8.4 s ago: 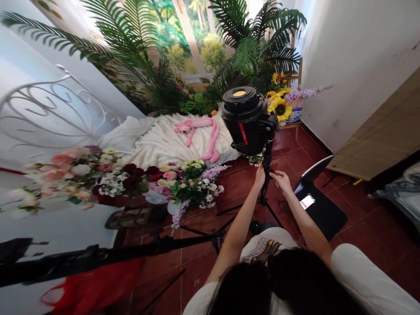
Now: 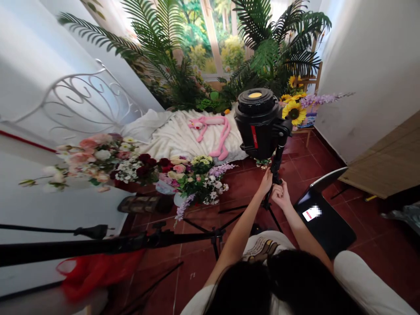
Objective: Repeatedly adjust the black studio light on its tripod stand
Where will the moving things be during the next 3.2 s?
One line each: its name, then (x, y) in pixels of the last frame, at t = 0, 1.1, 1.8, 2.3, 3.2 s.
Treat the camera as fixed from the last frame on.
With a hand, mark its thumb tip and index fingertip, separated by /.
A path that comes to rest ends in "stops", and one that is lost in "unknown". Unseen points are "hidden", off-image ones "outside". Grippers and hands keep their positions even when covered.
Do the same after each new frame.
black studio light with red stripe on stand: (259, 125) (263, 122) (271, 83) (269, 81) (267, 81)
right hand: (281, 180)/(283, 189) (267, 171)/(280, 159) (270, 142)/(276, 144) (278, 175)/(286, 166) (279, 181)/(284, 190)

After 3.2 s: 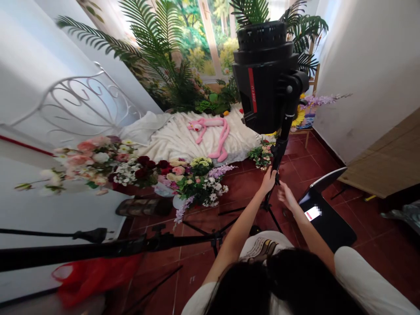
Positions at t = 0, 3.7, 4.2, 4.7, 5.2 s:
left hand: (275, 170)/(278, 171) (153, 239)/(152, 234) (152, 241)/(151, 235) (152, 242)/(151, 235) (143, 259)/(144, 242)

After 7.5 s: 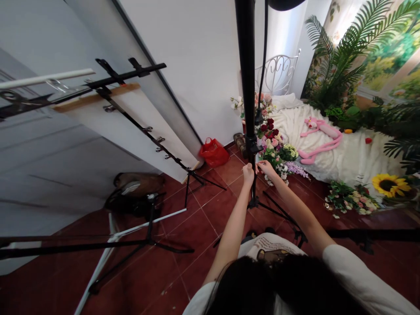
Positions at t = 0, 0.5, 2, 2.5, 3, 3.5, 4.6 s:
left hand: (247, 163)/(256, 173) (247, 165)/(256, 172) (269, 194)/(268, 193) (359, 214)/(359, 218) (386, 232)/(378, 238) (388, 233)/(378, 238) (391, 236)/(376, 239)
right hand: (254, 162)/(257, 162) (259, 167)/(258, 162) (287, 200)/(286, 199) (350, 244)/(349, 240) (366, 246)/(361, 246) (365, 246)/(361, 247) (419, 218)/outside

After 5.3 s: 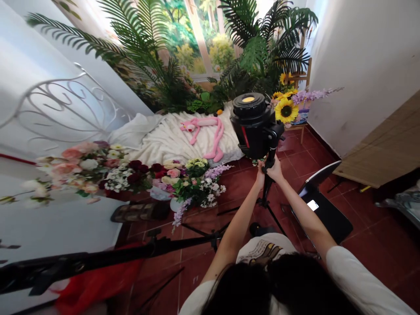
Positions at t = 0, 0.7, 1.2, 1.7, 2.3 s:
black studio light with red stripe on stand: (253, 128) (253, 121) (254, 118) stops
right hand: (261, 160)/(267, 155) (262, 163)/(267, 155) (277, 179)/(280, 187) (276, 178)/(280, 188) (274, 181)/(280, 187)

